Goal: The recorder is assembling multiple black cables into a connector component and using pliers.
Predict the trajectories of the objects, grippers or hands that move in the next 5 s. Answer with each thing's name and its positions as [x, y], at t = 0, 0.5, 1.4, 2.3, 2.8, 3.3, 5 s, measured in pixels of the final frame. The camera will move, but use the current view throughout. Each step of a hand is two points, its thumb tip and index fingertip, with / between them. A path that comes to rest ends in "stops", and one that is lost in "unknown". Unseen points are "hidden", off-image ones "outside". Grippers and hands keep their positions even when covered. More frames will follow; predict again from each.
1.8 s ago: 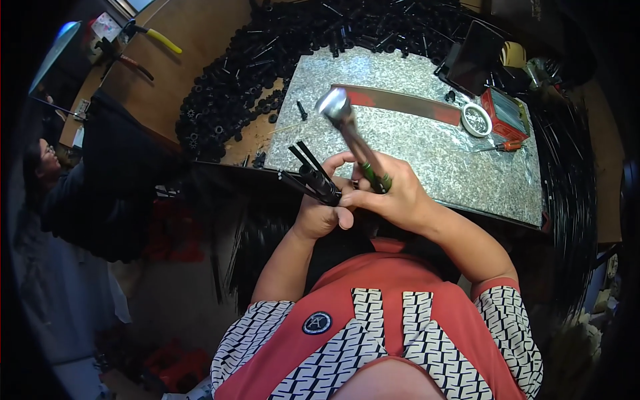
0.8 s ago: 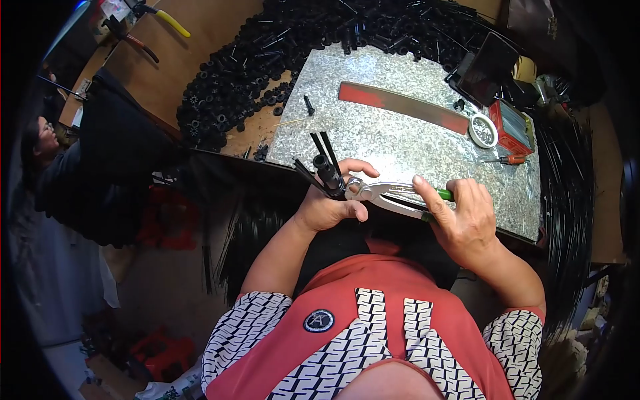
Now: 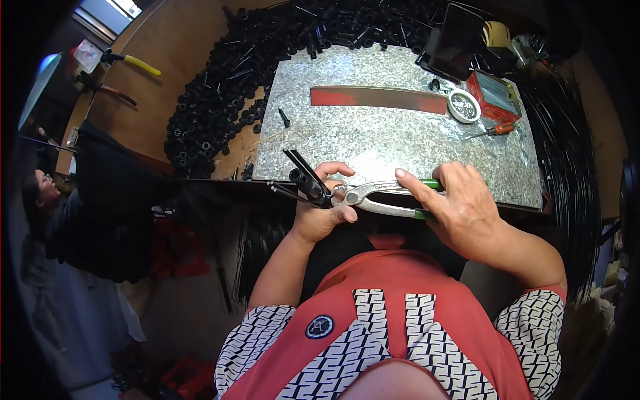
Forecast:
green-handled pincer pliers: [391, 198] [398, 209] [403, 142] stops
bundle of thin black rods: [311, 187] [323, 195] [307, 191] [404, 188] [406, 193] [406, 199] [409, 168]
left hand: [357, 217]/[347, 174] [368, 209]/[356, 195] [207, 174]/[260, 144] [407, 174]/[376, 91] [416, 155]/[417, 153] [446, 140]/[432, 133] [218, 145]/[214, 149]
right hand: [433, 200]/[403, 172] [447, 217]/[411, 188] [400, 267]/[392, 229] [386, 232]/[397, 231] [402, 241]/[395, 211] [424, 167]/[421, 165] [421, 122]/[415, 110]

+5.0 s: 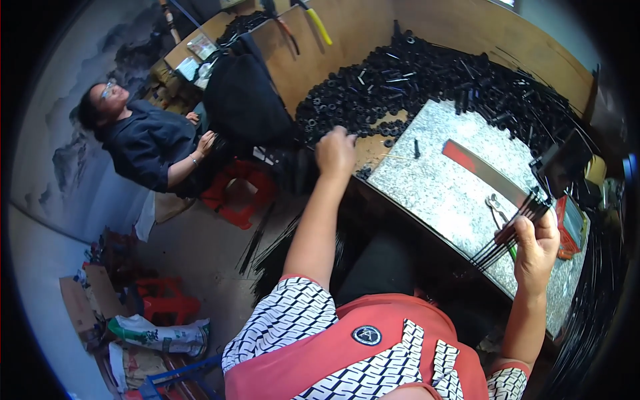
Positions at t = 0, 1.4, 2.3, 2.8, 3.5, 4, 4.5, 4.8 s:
left hand: [351, 135]/[345, 135] [360, 139]/[360, 139] [359, 140]/[361, 135] stops

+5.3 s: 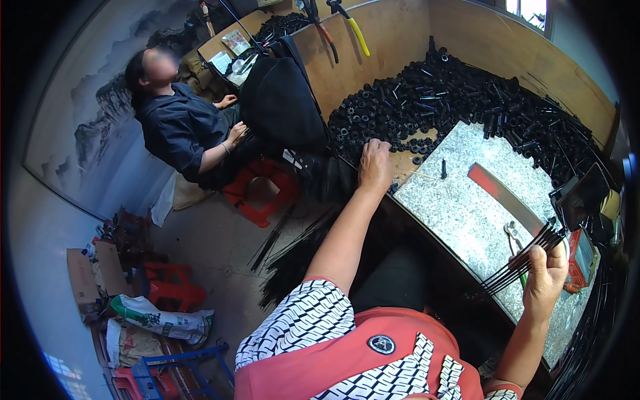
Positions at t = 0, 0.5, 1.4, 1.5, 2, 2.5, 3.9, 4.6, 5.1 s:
right hand: [537, 244]/[537, 234] [536, 245]/[537, 235] [536, 245]/[537, 234] [536, 244]/[536, 234] [536, 244]/[536, 236] [537, 244]/[536, 234] [521, 238]/[519, 234] [518, 237]/[513, 235] [520, 233]/[513, 239]

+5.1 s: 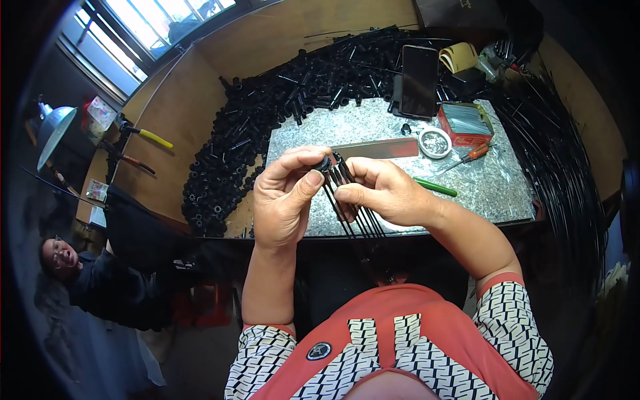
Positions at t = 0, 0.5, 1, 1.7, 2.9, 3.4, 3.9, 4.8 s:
bundle of thin black rods: [356, 216] [353, 218] [349, 223] [345, 226] [318, 224] [310, 227] [275, 217] [292, 216]
round black plastic connector: [321, 164] [317, 167] [319, 179] [315, 187] [280, 183] [274, 194] [271, 210] [285, 207]
left hand: [318, 177]/[317, 155] [315, 179]/[316, 150] [309, 194]/[316, 166] [303, 195]/[317, 165] [290, 187]/[278, 169] [287, 201]/[279, 176] [295, 206]/[286, 199] [302, 201]/[294, 196]
right hand: [337, 189]/[341, 195] [335, 191]/[336, 201] [333, 202]/[333, 212] [330, 209]/[336, 212] [300, 195]/[304, 204] [293, 208]/[300, 208] [288, 222]/[290, 208] [300, 222]/[301, 206]

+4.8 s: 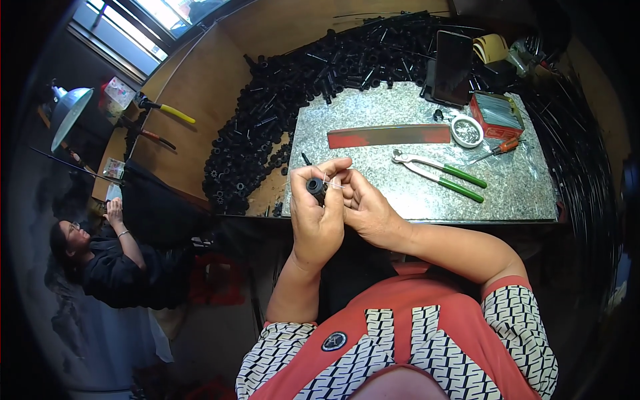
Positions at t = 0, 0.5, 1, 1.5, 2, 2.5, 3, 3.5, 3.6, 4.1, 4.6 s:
green-handled pincer pliers: [440, 173] [440, 173] [440, 173] [431, 164] [445, 162] [436, 169] [434, 177] [429, 185] [429, 187] [421, 229] [423, 232]
bundle of thin black rods: [321, 196] [329, 190] [324, 193] [337, 194] [346, 200] [354, 211] [363, 212] [360, 209] [360, 209] [356, 230] [357, 233]
round black plastic connector: [315, 186] [325, 184] [319, 181] [332, 184] [343, 191] [350, 204] [361, 205] [357, 203] [357, 203] [353, 226] [355, 229]
left hand: [334, 180]/[326, 174] [341, 180]/[330, 179] [335, 175]/[325, 178] [349, 179]/[342, 182] [361, 191]/[352, 186] [385, 232]/[356, 175] [401, 221]/[373, 178] [405, 212]/[377, 183] [403, 209]/[376, 183] [387, 253]/[366, 202] [386, 265]/[380, 221]
right hand: [329, 203]/[331, 186] [401, 208]/[397, 175] [457, 176]/[456, 156] [454, 181]/[457, 173] [450, 188]/[461, 184] [466, 161]/[466, 141] [465, 166]/[459, 146] [459, 179]/[460, 166] [458, 178]/[464, 169] [452, 248]/[461, 230] [451, 253]/[450, 224]

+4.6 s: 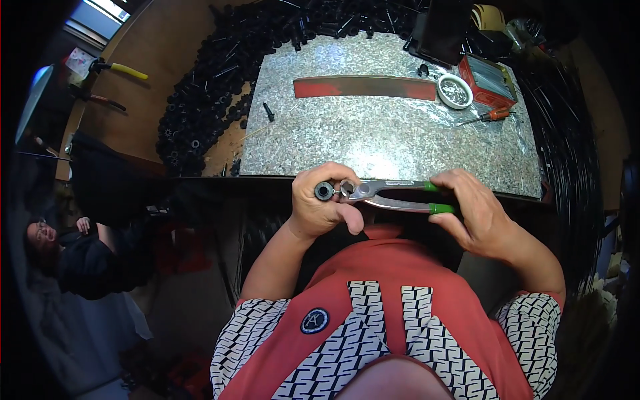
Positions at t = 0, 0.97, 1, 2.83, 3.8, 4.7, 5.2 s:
green-handled pincer pliers: [402, 196] [400, 192] [402, 191] [431, 74] [413, 103] [375, 162] [385, 160]
bundle of thin black rods: [326, 195] [331, 192] [333, 192] [323, 196] [345, 190] [355, 196] [350, 195]
round black plastic connector: [323, 191] [329, 187] [331, 188] [316, 193] [342, 186] [350, 190] [344, 189]
left hand: [361, 235]/[353, 181] [368, 232]/[359, 177] [371, 231]/[360, 176] [368, 216]/[325, 149] [393, 211]/[344, 145] [396, 218]/[350, 154] [398, 218]/[348, 148]
right hand: [435, 223]/[436, 191] [439, 213]/[418, 172] [443, 210]/[418, 167] [460, 94]/[463, 90] [402, 141]/[407, 142] [366, 194]/[366, 177] [365, 191]/[362, 182]

